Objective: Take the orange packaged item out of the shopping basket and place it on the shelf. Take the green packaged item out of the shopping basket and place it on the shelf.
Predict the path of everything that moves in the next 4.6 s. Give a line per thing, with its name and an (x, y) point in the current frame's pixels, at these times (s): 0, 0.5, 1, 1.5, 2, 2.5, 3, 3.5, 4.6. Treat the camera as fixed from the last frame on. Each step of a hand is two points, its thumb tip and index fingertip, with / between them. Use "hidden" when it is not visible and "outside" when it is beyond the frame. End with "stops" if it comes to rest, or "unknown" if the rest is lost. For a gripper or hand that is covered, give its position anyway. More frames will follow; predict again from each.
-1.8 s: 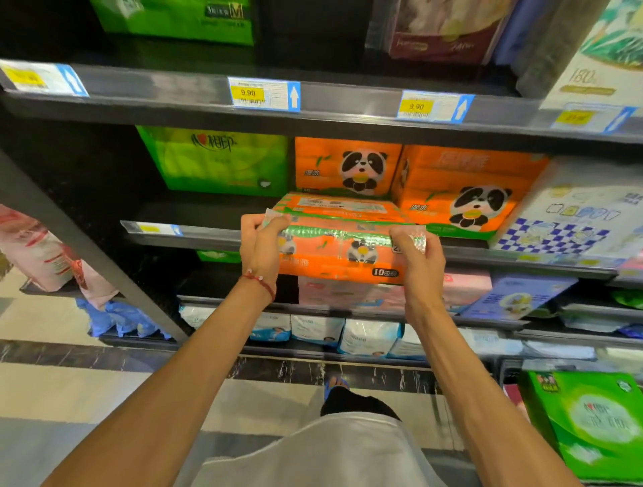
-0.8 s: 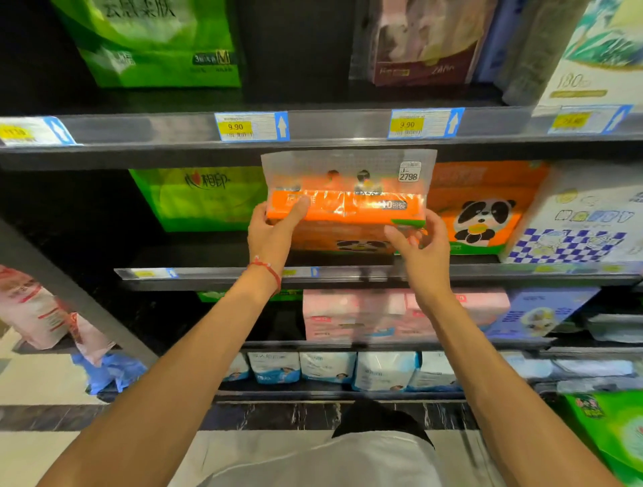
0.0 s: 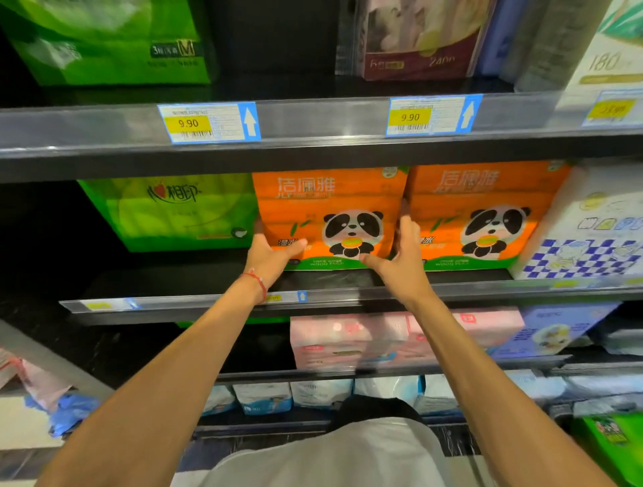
green 6+2 tissue pack: (619, 447) (619, 447) (619, 447) (619, 447) (619, 447) (619, 447) (619, 447) (619, 447) outside
left hand: (307, 242)/(282, 222) (306, 249)/(277, 227) (309, 249)/(280, 236) (306, 262)/(274, 235) (324, 324)/(314, 279) outside/(363, 414) outside outside outside
right hand: (356, 256)/(383, 218) (352, 260)/(389, 221) (365, 266)/(398, 222) (363, 279)/(386, 235) (376, 335)/(399, 300) outside/(496, 478) outside outside outside

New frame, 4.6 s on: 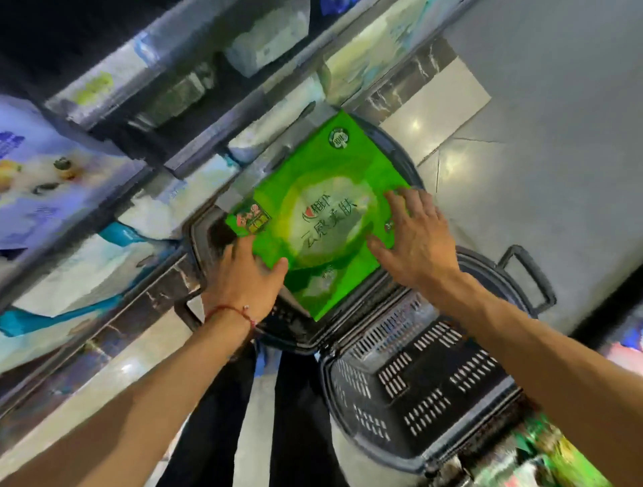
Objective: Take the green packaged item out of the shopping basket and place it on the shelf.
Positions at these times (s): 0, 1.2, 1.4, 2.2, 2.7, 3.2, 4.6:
green 6+2 tissue pack: (321, 214) (273, 308) (245, 346) outside outside outside hidden
left hand: (284, 260)/(253, 237) (162, 331)/(178, 321) (84, 396)/(115, 378) unknown
right hand: (368, 233)/(389, 195) (317, 341)/(358, 323) (262, 425)/(312, 377) outside unknown

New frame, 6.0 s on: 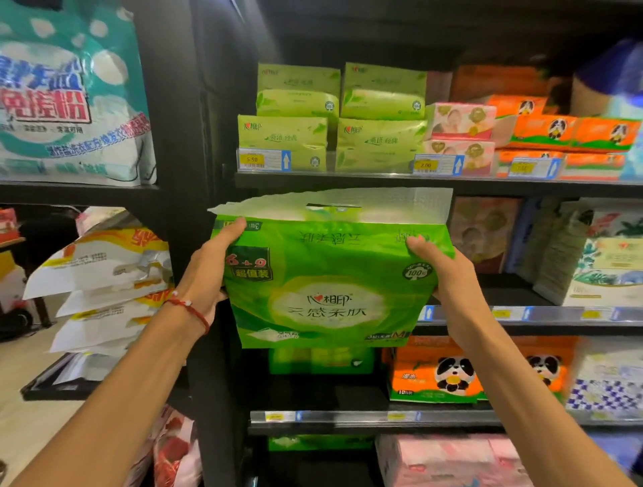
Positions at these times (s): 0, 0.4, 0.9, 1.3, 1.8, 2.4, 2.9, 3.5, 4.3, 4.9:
green 6+2 tissue pack: (330, 286) (331, 253) (331, 257) (327, 253) (322, 249) (310, 239) (312, 238) (310, 236) (306, 241) (306, 241)
left hand: (244, 222)/(255, 235) (249, 201)/(259, 208) (261, 207)/(257, 217) (291, 242)/(249, 232) (295, 250)/(263, 239) (288, 232)/(257, 227) (289, 237)/(249, 247) (283, 235)/(246, 254) (309, 268)/(295, 253) (323, 375)/(305, 353)
right hand: (409, 239)/(404, 242) (416, 228)/(413, 223) (394, 230)/(396, 224) (365, 254)/(391, 233) (348, 269)/(376, 246) (333, 255)/(361, 234) (330, 252)/(360, 236) (343, 232)/(356, 243) (343, 264)/(355, 254) (354, 376)/(368, 353)

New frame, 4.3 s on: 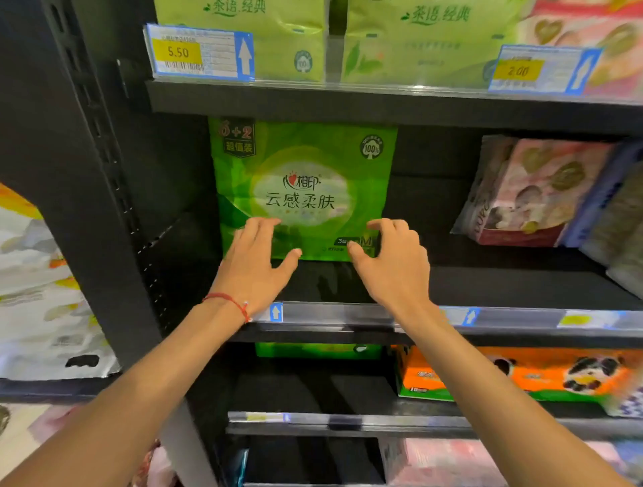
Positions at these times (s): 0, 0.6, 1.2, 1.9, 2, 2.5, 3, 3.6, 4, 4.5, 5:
left hand: (298, 248)/(279, 222) (310, 427)/(287, 380) outside outside outside outside outside outside outside outside outside
right hand: (350, 242)/(369, 226) (359, 434)/(382, 386) outside outside outside outside outside outside outside outside outside

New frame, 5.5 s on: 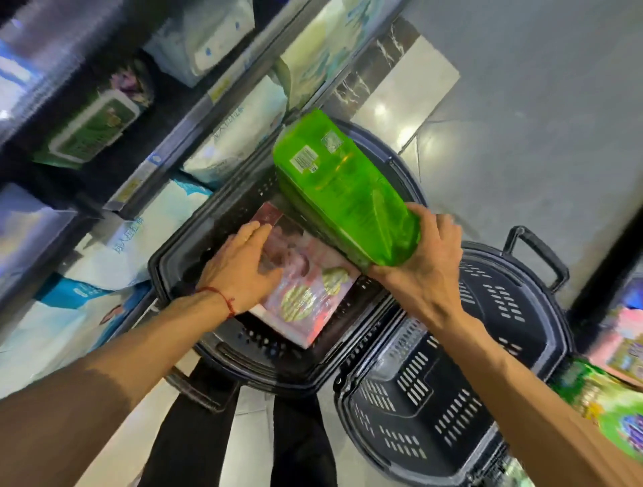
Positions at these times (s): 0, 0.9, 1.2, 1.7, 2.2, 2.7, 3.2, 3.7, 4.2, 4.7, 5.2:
green 6+2 tissue pack: (347, 196) (505, 450) outside outside hidden hidden hidden hidden hidden hidden hidden
left hand: (285, 270)/(267, 226) outside unknown
right hand: (363, 262)/(405, 208) outside unknown

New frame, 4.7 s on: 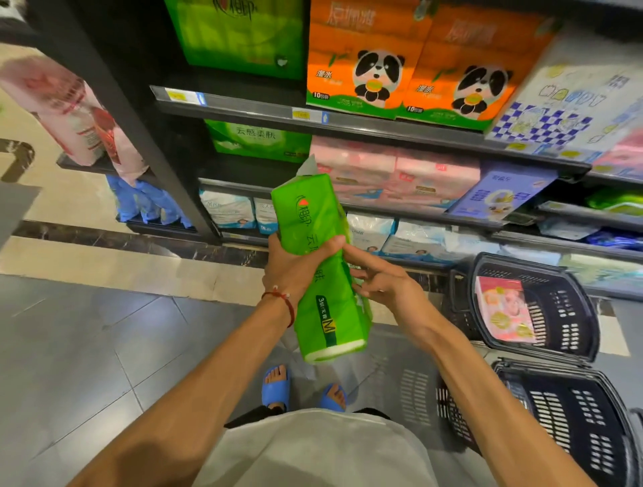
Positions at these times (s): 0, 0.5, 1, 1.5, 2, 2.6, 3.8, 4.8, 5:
green 6+2 tissue pack: (321, 269) (321, 261) (324, 255) (298, 253) (264, 248) (215, 143) outside outside outside
left hand: (343, 237)/(308, 228) (303, 235)/(284, 226) (244, 234)/(257, 221) (222, 209)/(221, 205) (175, 209)/(188, 218) (70, 82)/(66, 118) outside outside outside
right hand: (366, 291)/(340, 250) (360, 246)/(350, 227) (372, 213)/(377, 221) (367, 191)/(369, 188) (341, 178)/(339, 206) (308, 82)/(332, 118) outside outside outside

